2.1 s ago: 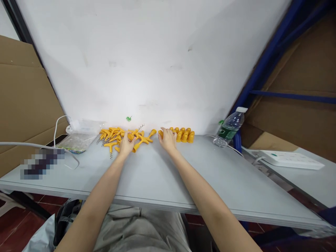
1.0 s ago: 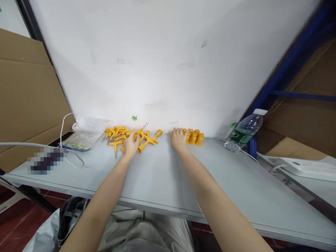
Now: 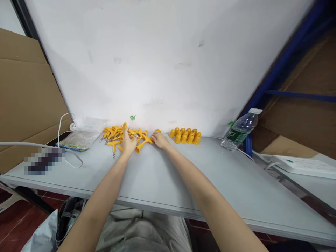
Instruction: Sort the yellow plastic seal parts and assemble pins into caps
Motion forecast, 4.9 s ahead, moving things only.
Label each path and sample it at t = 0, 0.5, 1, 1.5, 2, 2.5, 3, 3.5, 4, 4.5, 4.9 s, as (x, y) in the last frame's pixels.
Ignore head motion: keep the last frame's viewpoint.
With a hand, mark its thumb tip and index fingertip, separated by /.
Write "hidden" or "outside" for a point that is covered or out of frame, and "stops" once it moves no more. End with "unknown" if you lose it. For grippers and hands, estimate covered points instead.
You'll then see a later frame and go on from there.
yellow T-handle corkscrew: (125, 128) (117, 127) (113, 126) (111, 133) hidden hidden hidden hidden hidden hidden hidden
yellow plastic cap: (158, 132) (157, 134) (157, 135) (159, 137) (158, 133) (159, 128) (158, 134) (152, 136) (154, 138) (153, 142) (154, 143)
yellow T-handle corkscrew: (152, 139) (155, 142) (156, 143) (159, 148) (163, 138) (156, 141) (144, 142) (139, 137) (139, 138) (141, 142) (141, 143)
left hand: (135, 136)/(130, 127) (125, 136)/(124, 127) (117, 134)/(117, 127) (117, 135)/(114, 133) (119, 132)/(118, 130) (152, 146)/(151, 135) (144, 143)/(146, 136) (138, 139)/(139, 132) (138, 140)/(140, 134) (140, 142)/(142, 138) (141, 144)/(143, 139)
right hand: (153, 137)/(150, 136) (155, 142)/(152, 141) (155, 142)/(153, 144) (159, 143)/(161, 138) (160, 139)/(162, 132) (154, 134)/(157, 134) (151, 136)/(150, 138) (154, 133)/(154, 139) (154, 141)/(153, 134) (153, 144)/(151, 141) (154, 145)/(153, 143)

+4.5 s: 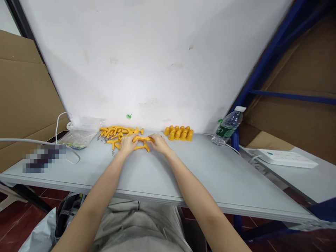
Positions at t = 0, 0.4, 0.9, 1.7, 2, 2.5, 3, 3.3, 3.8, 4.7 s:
yellow plastic cap: (149, 139) (150, 140) (150, 140) (156, 136) (163, 139) (162, 135) (167, 134) stops
yellow T-handle corkscrew: (136, 139) (137, 140) (137, 140) (136, 138) (132, 135) (126, 129) (120, 133) (114, 123) (105, 130) (107, 129)
left hand: (136, 140)/(138, 135) (137, 141)/(139, 136) (138, 142)/(139, 137) (137, 140)/(137, 137) (133, 137)/(132, 134) (128, 131)/(126, 133) (126, 129)/(121, 133) (116, 123)/(114, 123) (111, 136)/(110, 128) (117, 129)/(119, 128)
right hand: (149, 141)/(147, 138) (150, 142)/(148, 140) (152, 140)/(148, 140) (158, 136)/(155, 135) (161, 139)/(162, 137) (156, 142)/(154, 139) (159, 140)/(160, 138) (159, 139)/(159, 137) (158, 141)/(158, 139) (140, 149)/(137, 145)

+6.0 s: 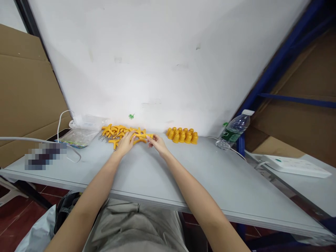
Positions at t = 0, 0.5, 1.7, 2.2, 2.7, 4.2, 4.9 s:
yellow plastic cap: (149, 137) (147, 138) (172, 138) stops
yellow T-handle corkscrew: (134, 136) (132, 135) (116, 132) (110, 131) (109, 122) hidden hidden
yellow plastic cap: hidden hidden (131, 143) (131, 143) (131, 143) (130, 143) (145, 140)
yellow T-handle corkscrew: hidden hidden (141, 139) (141, 139) (141, 139) (139, 139) (133, 137)
left hand: (134, 136)/(136, 131) (131, 134)/(132, 130) (119, 130)/(117, 127) (116, 129)/(111, 129) (111, 126)/(109, 122) (122, 131)/(123, 127) (135, 138)/(136, 136)
right hand: (146, 135)/(148, 138) (146, 141)/(145, 137) (168, 137)/(169, 135) (172, 139)/(174, 141) (169, 138)/(172, 142) (134, 142)/(134, 134) (150, 142)/(148, 142)

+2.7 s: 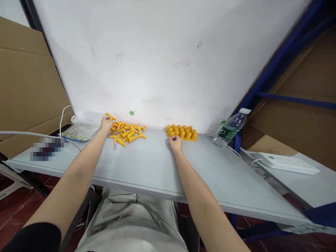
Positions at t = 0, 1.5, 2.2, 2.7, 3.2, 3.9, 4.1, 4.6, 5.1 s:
yellow plastic cap: (131, 139) (130, 139) (145, 135) (153, 132) (146, 134) (147, 138) (153, 138) (176, 134) (176, 136)
yellow T-handle corkscrew: (141, 135) (139, 135) (134, 132) (140, 136) (133, 131) (133, 133) (131, 131) stops
left hand: (112, 121)/(110, 118) (123, 127)/(124, 123) (135, 134)/(136, 132) (141, 139)/(144, 135) (131, 135)/(135, 128) (132, 137)/(136, 130) (131, 135)/(133, 128) (132, 131)/(133, 130) (131, 135)/(134, 130)
right hand: (168, 135)/(171, 139) (134, 137)/(134, 130) (150, 138)/(148, 138) (144, 133)/(146, 133) (146, 133)/(147, 133) (147, 140)/(145, 136) (153, 140)/(151, 137) (171, 134)/(174, 133) (173, 138)/(177, 135)

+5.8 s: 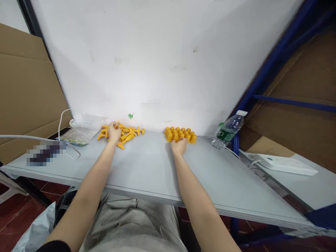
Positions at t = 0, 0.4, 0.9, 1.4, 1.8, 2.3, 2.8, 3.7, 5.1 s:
yellow T-handle corkscrew: (118, 125) (112, 121) (111, 127) (112, 128) hidden hidden hidden hidden hidden
yellow plastic cap: (130, 137) (130, 137) (130, 137) (130, 137) (130, 137) (140, 137) (151, 137) (151, 141) (155, 137)
yellow T-handle corkscrew: (121, 145) (121, 145) (121, 145) (121, 145) (123, 143) (125, 141) (141, 138) (139, 139) (136, 137)
left hand: (118, 127)/(118, 125) (109, 128)/(114, 126) (108, 134)/(116, 128) (112, 130)/(116, 131) (127, 140)/(125, 136) (128, 137)/(126, 138) (142, 139)/(144, 140) (138, 141)/(142, 137) (135, 138)/(137, 133)
right hand: (175, 140)/(179, 137) (170, 137)/(172, 132) (166, 138)/(165, 134) (165, 139)/(163, 135) (163, 139)/(161, 135) (159, 139)/(157, 136) (149, 138)/(149, 131) (152, 143)/(149, 141) (156, 138)/(152, 136)

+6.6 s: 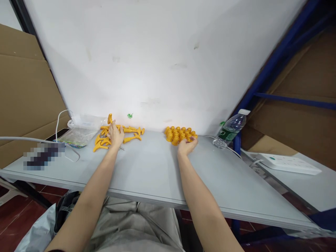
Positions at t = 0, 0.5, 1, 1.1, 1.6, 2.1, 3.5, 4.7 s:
yellow T-handle corkscrew: (111, 120) (111, 130) hidden hidden hidden hidden hidden hidden
yellow corkscrew with cap: (132, 138) (132, 138) (132, 138) (132, 138) (134, 137) (143, 133) (140, 143) (146, 131)
left hand: (121, 127)/(116, 120) (118, 134)/(114, 127) unknown
right hand: (186, 140)/(190, 135) (184, 140)/(188, 136) (184, 139)/(187, 136) (185, 139)/(188, 136) (181, 135)/(183, 131) (143, 140)/(142, 136) (147, 140)/(144, 142) (158, 126)/(154, 128)

